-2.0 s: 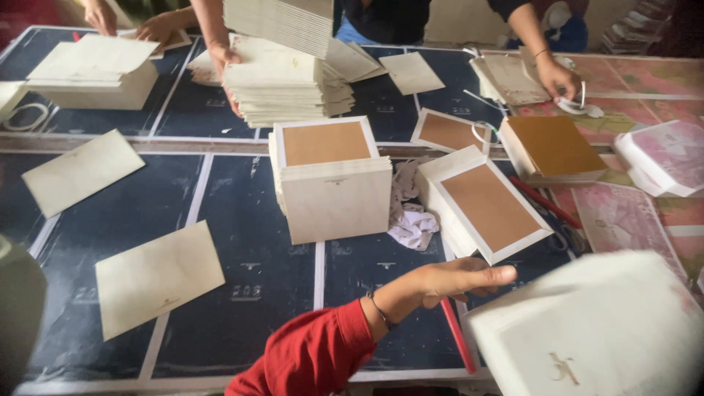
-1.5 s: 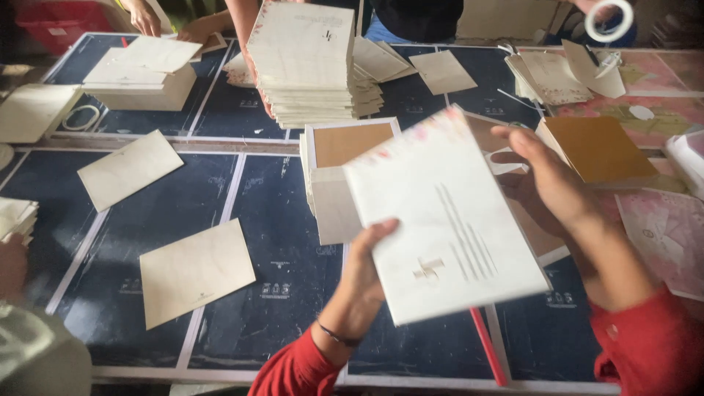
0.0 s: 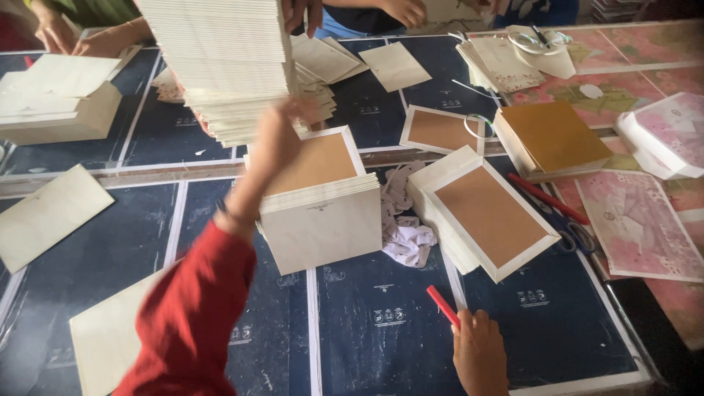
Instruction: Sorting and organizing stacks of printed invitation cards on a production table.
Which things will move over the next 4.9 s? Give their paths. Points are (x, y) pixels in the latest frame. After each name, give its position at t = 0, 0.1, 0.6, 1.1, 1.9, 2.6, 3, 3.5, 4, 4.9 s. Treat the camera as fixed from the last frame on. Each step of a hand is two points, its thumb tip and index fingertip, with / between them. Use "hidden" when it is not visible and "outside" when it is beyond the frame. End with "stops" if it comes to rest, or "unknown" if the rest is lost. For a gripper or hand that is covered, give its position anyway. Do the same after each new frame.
red creasing stick: (447, 310) (448, 305) (451, 306) (478, 325) (413, 381) (427, 395) (475, 373) (460, 371) (454, 373) (454, 371)
folded floral invitation card: (110, 330) (110, 330) (110, 330) (110, 330) (122, 342) (329, 384) outside (342, 386) (341, 384) (342, 378)
cream cover board with brown inside: (324, 231) (324, 231) (340, 246) outside outside outside outside outside hidden hidden
left hand: (313, 131)/(320, 127) (344, 199)/(340, 179) (328, 225)/(340, 202) outside (204, 324)/(199, 322) outside/(255, 385) outside outside outside outside
right hand: (448, 329)/(459, 313) (454, 324)/(459, 313) (456, 323)/(461, 319) (456, 333)/(453, 335) (404, 395)/(401, 366) outside (438, 386)/outside (429, 382)/(433, 347) (423, 381)/(428, 348) (423, 381)/(427, 358)

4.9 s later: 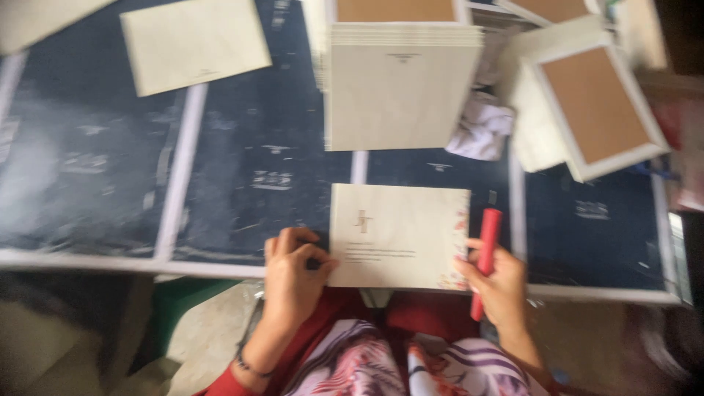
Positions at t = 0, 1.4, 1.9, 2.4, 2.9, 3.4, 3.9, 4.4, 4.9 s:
red creasing stick: (485, 262) (446, 251) (446, 253) (449, 254) (508, 269) (422, 213) (461, 220) (344, 193) (467, 229)
folded floral invitation card: (398, 236) (395, 233) (394, 234) (396, 233) (408, 243) (409, 206) (407, 224) (409, 239) (403, 241)
left hand: (335, 264)/(326, 261) (325, 267)/(316, 268) (331, 267)/(316, 268) (347, 276)/(328, 241) (336, 238)/(348, 222) (364, 214)/(354, 182) (335, 208)/(338, 170) (341, 241)/(349, 207) (374, 125)/(381, 67)
right hand: (457, 263)/(465, 244) (442, 269)/(446, 233) (442, 271)/(447, 243) (438, 265)/(445, 232) (505, 253)/(514, 232) (419, 208)/(413, 246) (458, 245)/(469, 211) (361, 220)/(352, 187) (470, 244)/(473, 225)

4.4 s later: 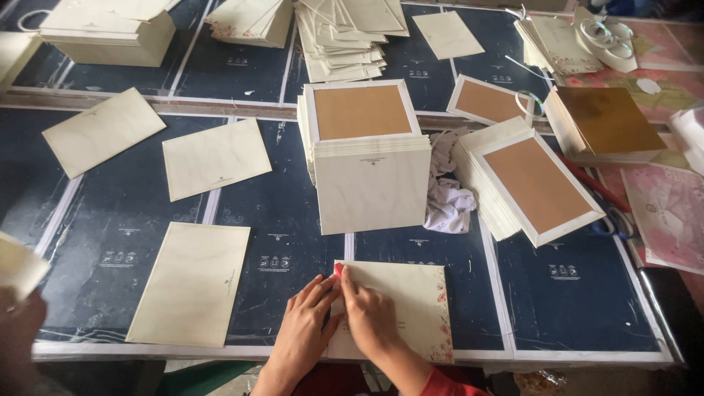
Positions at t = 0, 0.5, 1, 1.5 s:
red creasing stick: (339, 272) (452, 298) (434, 337) (491, 340)
folded floral invitation card: (396, 310) (390, 312) (386, 308) (335, 295)
cream cover board with brown inside: (373, 191) (373, 191) (383, 197) (395, 315)
left hand: (337, 316)/(343, 284) (359, 213)/(360, 171) (340, 170)/(359, 154) (374, 365)/(380, 357)
right hand: (355, 295)/(345, 266) (456, 312)/(457, 294) (424, 360)/(425, 314) (471, 317)/(460, 310)

